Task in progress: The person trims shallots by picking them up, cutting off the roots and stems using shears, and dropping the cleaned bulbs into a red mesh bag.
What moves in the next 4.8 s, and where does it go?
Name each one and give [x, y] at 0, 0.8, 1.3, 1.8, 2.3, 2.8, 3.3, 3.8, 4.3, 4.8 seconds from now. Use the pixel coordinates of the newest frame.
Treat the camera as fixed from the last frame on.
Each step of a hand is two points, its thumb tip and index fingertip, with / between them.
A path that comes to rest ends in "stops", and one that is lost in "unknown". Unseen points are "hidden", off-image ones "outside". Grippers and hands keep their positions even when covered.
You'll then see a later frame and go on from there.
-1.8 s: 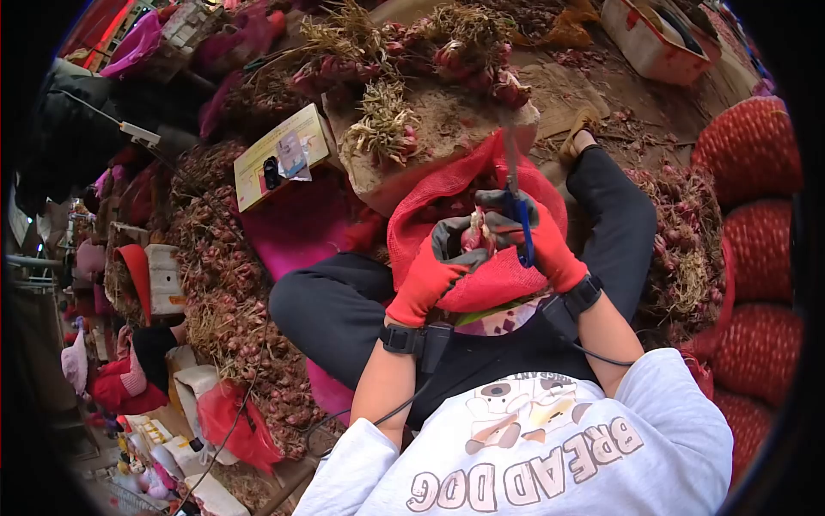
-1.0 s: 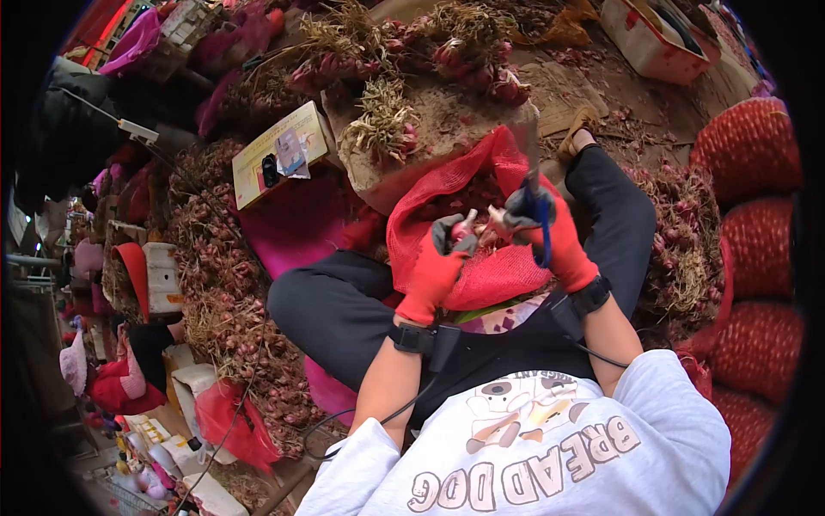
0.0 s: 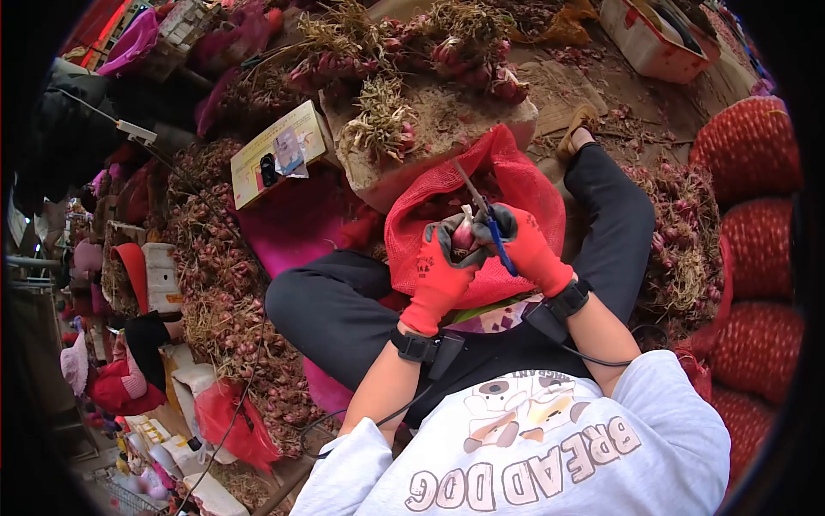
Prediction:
blue-handled shears: [487, 214] [526, 180] [475, 198] [473, 213] [483, 208] [467, 214] [492, 199] [501, 201] [511, 197] [487, 227]
small red shallot cluster: [463, 235] [469, 229] [468, 234] [466, 240] [474, 231] [468, 242] [471, 234] [472, 238] [466, 237] [470, 251]
left hand: [481, 255]/[464, 220] [473, 247]/[472, 216] [477, 253]/[471, 216] [480, 252]/[473, 221] [474, 253]/[467, 224] [473, 259]/[473, 228] [468, 235]/[484, 232] [470, 250]/[473, 224] [461, 253]/[461, 209] [467, 258]/[478, 238]
right hand: [478, 235]/[479, 225] [514, 205]/[513, 187] [477, 222]/[476, 190] [476, 230]/[480, 208] [480, 233]/[480, 218] [475, 234]/[474, 210] [490, 216]/[498, 198] [490, 230]/[488, 211] [504, 221]/[506, 207] [484, 247]/[484, 230]

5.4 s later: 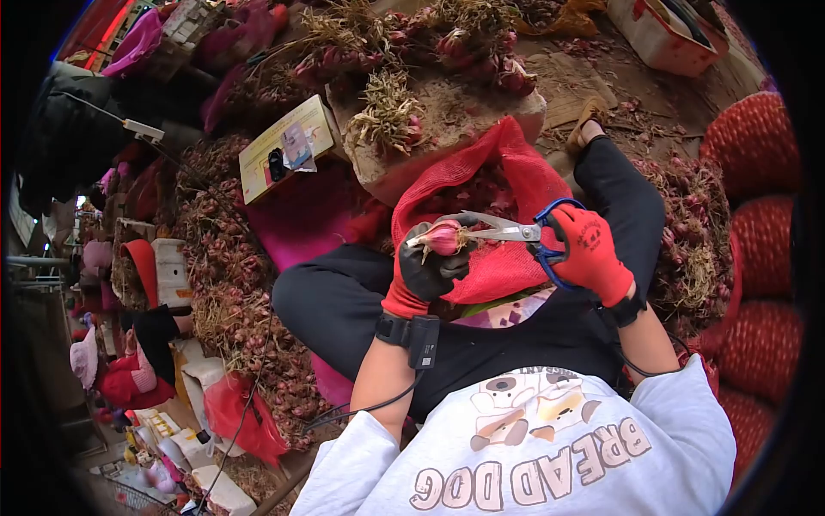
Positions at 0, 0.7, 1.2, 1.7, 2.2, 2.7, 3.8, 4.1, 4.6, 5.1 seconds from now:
blue-handled shears: [528, 233] [525, 243] [532, 225] [497, 232] [504, 212] [512, 212] [508, 213] [480, 235] [530, 226] [482, 227]
small red shallot cluster: [442, 239] [453, 238] [478, 244] [481, 252] [479, 234] [481, 235] [477, 232] [466, 226] [451, 221] [473, 244]
left hand: [424, 221]/[471, 217] [427, 224]/[460, 216] [469, 237]/[485, 223] [469, 249]/[480, 237] [489, 252]/[482, 216] [489, 249]/[480, 211] [492, 250]/[477, 212] [489, 261]/[486, 230] [469, 234]/[447, 207] [489, 263]/[482, 241]
right hand: [540, 249]/[548, 222] [526, 261]/[539, 244] [521, 249]/[528, 235] [504, 245]/[507, 224] [497, 235]/[493, 225] [504, 233]/[506, 217] [498, 235]/[495, 223] [490, 243]/[490, 227] [519, 246]/[533, 233] [490, 235]/[488, 220]

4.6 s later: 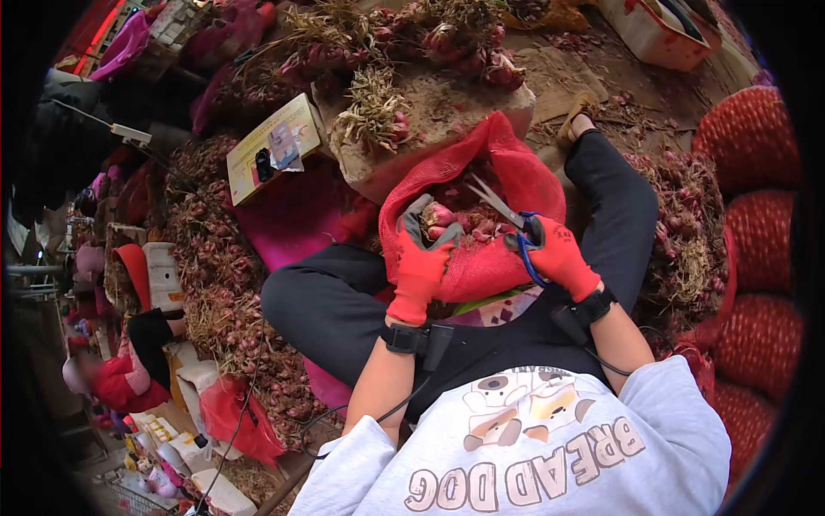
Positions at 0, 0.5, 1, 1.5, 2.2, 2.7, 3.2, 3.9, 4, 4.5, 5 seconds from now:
blue-handled shears: [520, 223] [470, 226] [522, 192] [476, 224] [487, 211] [525, 198] [490, 226] [489, 212] [472, 222] [500, 213] [510, 229]
small red shallot cluster: [438, 219] [461, 242] [471, 231] [462, 235] [464, 229] [461, 219] [461, 237] [460, 243] [464, 244] [437, 211] [429, 206]
left hand: [457, 233]/[434, 206] [478, 262]/[471, 240] [474, 251]/[469, 216] [470, 258]/[462, 229] [463, 247]/[458, 212] [459, 233]/[454, 202] [442, 219]/[465, 237] [446, 222]/[466, 233] [450, 227]/[467, 237] [420, 217]/[430, 194] [422, 217]/[415, 186]
right hand: [508, 244]/[523, 230] [478, 234]/[476, 218] [503, 224]/[494, 208] [480, 231]/[488, 217] [485, 222]/[491, 207] [505, 240]/[499, 234] [485, 250]/[488, 224] [477, 241]/[480, 222] [476, 242]/[477, 219] [498, 234]/[514, 205] [514, 253]/[529, 222]

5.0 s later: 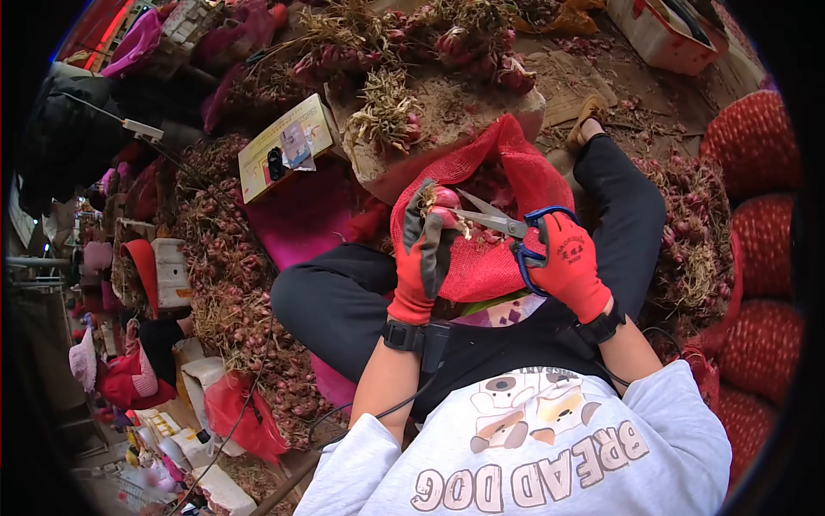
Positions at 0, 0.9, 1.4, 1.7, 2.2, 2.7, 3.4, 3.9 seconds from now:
blue-handled shears: [520, 230] [524, 230] [523, 229] [533, 207] [485, 221] [519, 194] [480, 259] [505, 212]
small red shallot cluster: [441, 205] [447, 207] [453, 213] [472, 223] [471, 236] [480, 239] [470, 247] [479, 246]
left hand: [434, 216]/[428, 186] [452, 224]/[438, 192] [462, 229]/[452, 198] [482, 242]/[471, 205] [471, 258]/[467, 231] [476, 245]/[484, 227] [468, 248]/[479, 249] [467, 235]/[483, 244]
right hand: [524, 253]/[538, 223] [533, 255]/[545, 217] [532, 249]/[547, 219] [534, 227]/[541, 209] [494, 234]/[494, 215] [502, 207]/[498, 195] [493, 260]/[482, 225] [492, 236]/[488, 220]

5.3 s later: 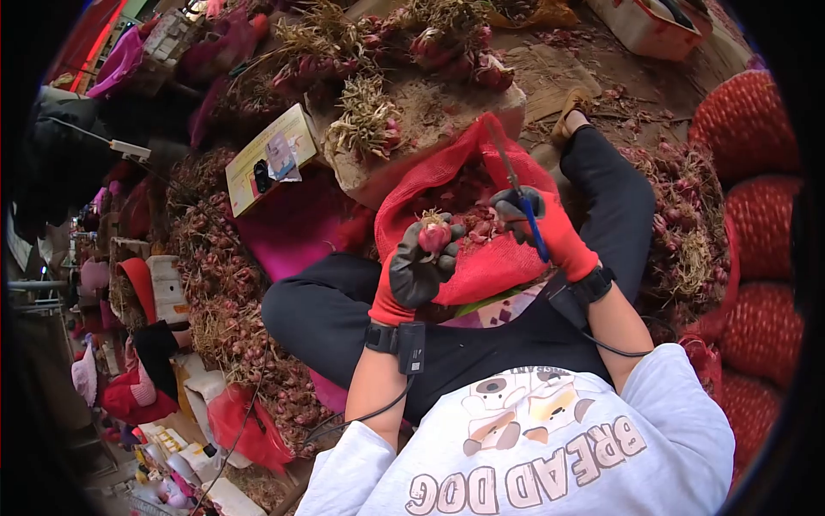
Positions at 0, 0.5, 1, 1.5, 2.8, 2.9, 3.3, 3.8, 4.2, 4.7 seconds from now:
blue-handled shears: [520, 195] [470, 204] [478, 200] [462, 220] [506, 208] [511, 204] [496, 235] [499, 235] [497, 240] [499, 234]
small red shallot cluster: [434, 233] [442, 231] [441, 223] [445, 232] [428, 225] [413, 218] [410, 218] [429, 233] [434, 242] [437, 237]
left hand: [411, 226]/[443, 216] [446, 244]/[441, 226] [447, 233]/[442, 215] [441, 232]/[442, 217] [410, 228]/[425, 217] [399, 228]/[404, 213] [409, 231]/[401, 208] [429, 241]/[430, 215] [439, 243]/[442, 225] [446, 242]/[440, 218]
right hand: [502, 218]/[500, 208] [457, 223]/[455, 216] [467, 221]/[464, 211] [456, 242]/[458, 226] [498, 240]/[503, 227] [521, 215]/[531, 198] [506, 252]/[511, 235] [504, 257]/[519, 231] [506, 264]/[520, 237] [499, 253]/[512, 237]

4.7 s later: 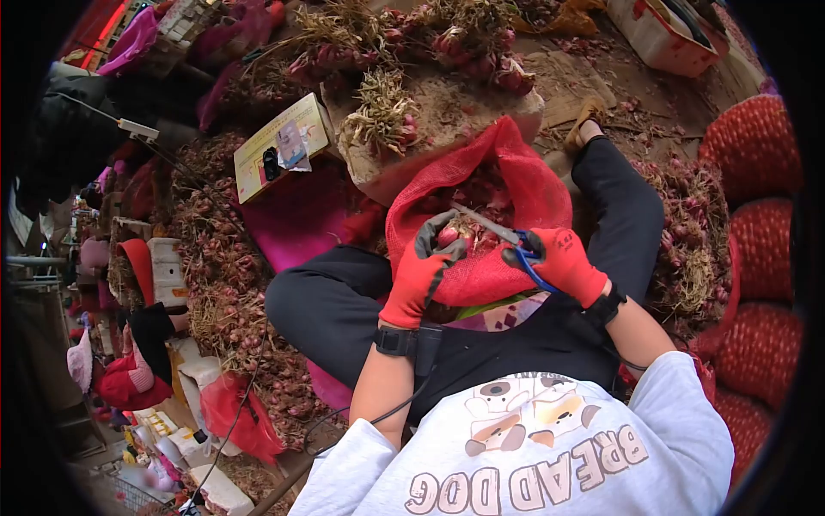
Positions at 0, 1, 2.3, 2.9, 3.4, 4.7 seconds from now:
blue-handled shears: [513, 239] [491, 198] [522, 252] [521, 253] [522, 256] [505, 247]
left hand: [460, 244]/[455, 218] [476, 243]/[467, 214] [429, 224]/[438, 205] [430, 226]/[439, 208] [446, 228]/[446, 210] [453, 230]/[455, 211]
right hand: [512, 258]/[525, 243] [485, 232]/[476, 220] [520, 278]/[545, 263] [518, 280]/[543, 264] [519, 282]/[542, 263] [505, 266]/[523, 256]

